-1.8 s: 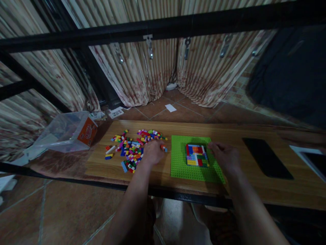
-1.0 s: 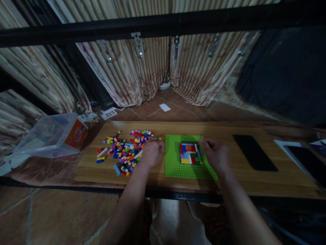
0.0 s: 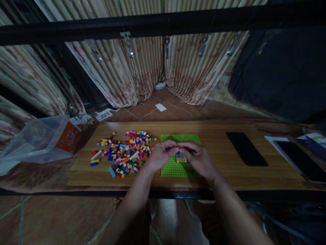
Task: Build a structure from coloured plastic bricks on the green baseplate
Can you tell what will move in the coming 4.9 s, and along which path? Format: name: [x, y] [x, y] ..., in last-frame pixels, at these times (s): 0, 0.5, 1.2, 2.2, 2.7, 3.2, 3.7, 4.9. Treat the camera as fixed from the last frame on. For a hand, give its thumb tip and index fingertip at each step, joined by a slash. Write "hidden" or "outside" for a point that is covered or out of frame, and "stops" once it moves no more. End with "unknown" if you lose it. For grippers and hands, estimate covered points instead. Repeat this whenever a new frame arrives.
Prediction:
small grey-blue brick: [177, 148] [192, 144] [183, 146] hidden hidden hidden hidden hidden
small orange brick: hidden hidden hidden hidden [152, 149] [165, 144] [174, 144] hidden
left hand: [180, 150]/[180, 149] [176, 144]/[177, 147] [176, 149]/[179, 148] [149, 143]/[153, 140] [151, 153]/[155, 149] [167, 147]/[169, 142] [178, 148]/[178, 142] [174, 147]/[175, 145]
right hand: [181, 150]/[177, 146] [193, 145]/[191, 145] [184, 147]/[184, 147] [191, 142]/[191, 142] [190, 142]/[189, 143] [178, 143]/[177, 143] [177, 144]/[177, 144] [187, 147]/[185, 146]

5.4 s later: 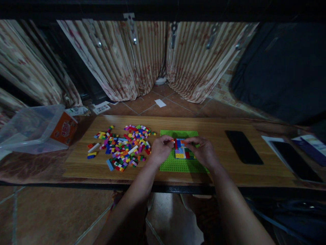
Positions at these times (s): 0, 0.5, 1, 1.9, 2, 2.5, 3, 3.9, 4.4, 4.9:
small orange brick: hidden hidden hidden hidden hidden hidden [178, 143] [161, 132] [166, 136] [168, 137]
left hand: [174, 143]/[175, 141] [174, 144]/[175, 142] [174, 144]/[175, 143] [174, 145]/[177, 144] [174, 145]/[176, 144] [176, 144]/[177, 142] [180, 144]/[180, 142] [164, 133]/[161, 134] [168, 137]/[166, 136] [170, 138]/[169, 138]
right hand: [186, 144]/[184, 143] [187, 143]/[181, 142] [188, 144]/[180, 139] [188, 144]/[186, 136] [190, 143]/[189, 135] [186, 141]/[186, 138] [186, 140]/[184, 139] [185, 143]/[184, 143] stops

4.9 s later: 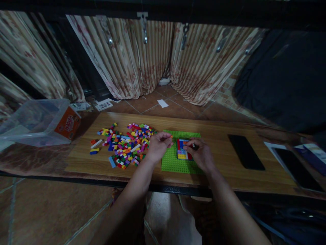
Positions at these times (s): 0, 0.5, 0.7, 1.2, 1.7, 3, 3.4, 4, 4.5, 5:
small orange brick: [172, 137] [179, 143] [182, 143] [183, 145] hidden [176, 143] [180, 142] [196, 144] [187, 147] hidden
left hand: [174, 138]/[173, 138] [180, 145]/[180, 142] [183, 146]/[182, 141] [185, 145]/[183, 143] [177, 143]/[177, 141] [177, 145]/[178, 141] [182, 144]/[182, 140] [177, 140]/[178, 137] [183, 145]/[180, 138] [186, 146]/[182, 139]
right hand: [185, 145]/[186, 146] [191, 141]/[191, 141] [187, 142]/[185, 142] [193, 141]/[192, 142] [189, 148]/[186, 148] [186, 144]/[188, 139] [193, 140]/[190, 138] [197, 145]/[195, 144] [190, 146]/[189, 146] [191, 147]/[190, 148]

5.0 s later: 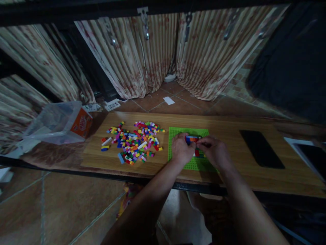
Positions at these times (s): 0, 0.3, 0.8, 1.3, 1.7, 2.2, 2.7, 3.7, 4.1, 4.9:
short white brick: hidden [156, 141] [156, 141] [156, 139] [175, 136] [198, 144] [208, 142] [199, 139] stops
left hand: [192, 142]/[189, 135] [193, 143]/[189, 135] [152, 144]/[158, 138] [158, 142]/[159, 137] [177, 140]/[177, 126] [197, 150]/[200, 131] [185, 141]/[185, 131] [186, 145]/[187, 135] [185, 146]/[187, 136] [154, 128]/[155, 124]
right hand: [197, 143]/[196, 144] [198, 143]/[197, 146] [200, 140]/[199, 141] [201, 139]/[198, 140] [209, 134]/[206, 135] [199, 143]/[197, 139] [208, 142]/[206, 140] [199, 143]/[202, 140] [198, 142]/[202, 140] [168, 151]/[163, 148]

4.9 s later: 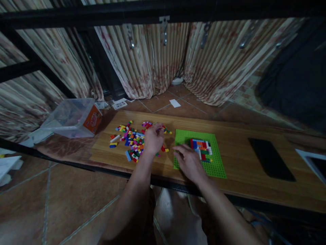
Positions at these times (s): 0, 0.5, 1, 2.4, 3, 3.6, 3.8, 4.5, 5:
small yellow brick: [167, 150] [167, 150] [211, 151] [208, 148] [211, 152] hidden hidden hidden hidden
small pink brick: [159, 128] [160, 131] [170, 135] [195, 144] [196, 145] hidden hidden hidden hidden
left hand: [163, 129]/[164, 125] [164, 130]/[166, 126] [173, 134]/[175, 130] [192, 148]/[196, 144] [194, 149]/[198, 143] [156, 144]/[159, 141] [161, 150]/[160, 143] [163, 151]/[160, 144] [158, 148]/[160, 147]
right hand: [176, 152]/[171, 150] [168, 151]/[165, 152] [211, 147]/[209, 147] [209, 147]/[207, 148] [210, 145]/[210, 146] [206, 146]/[208, 148] [207, 147]/[208, 147] [210, 145]/[210, 144] [211, 145]/[211, 144]

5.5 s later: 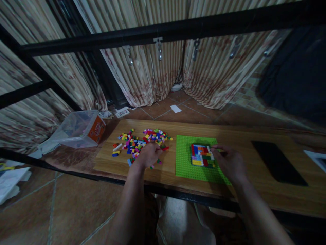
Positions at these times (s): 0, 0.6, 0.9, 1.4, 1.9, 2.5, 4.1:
long red brick: [165, 149] [201, 149] [224, 149] [209, 155] [205, 153] stops
left hand: [160, 151]/[160, 155] [194, 162]/[194, 165] [194, 158]/[195, 161] [192, 156]/[194, 157] [197, 154]/[199, 153] [197, 153]/[197, 150] [159, 129]/[157, 130]
right hand: [212, 149]/[212, 149] [197, 163]/[191, 162] [230, 153]/[225, 149] [216, 157]/[214, 154] [211, 155]/[207, 151] [210, 151]/[211, 150] [212, 149]/[210, 150]

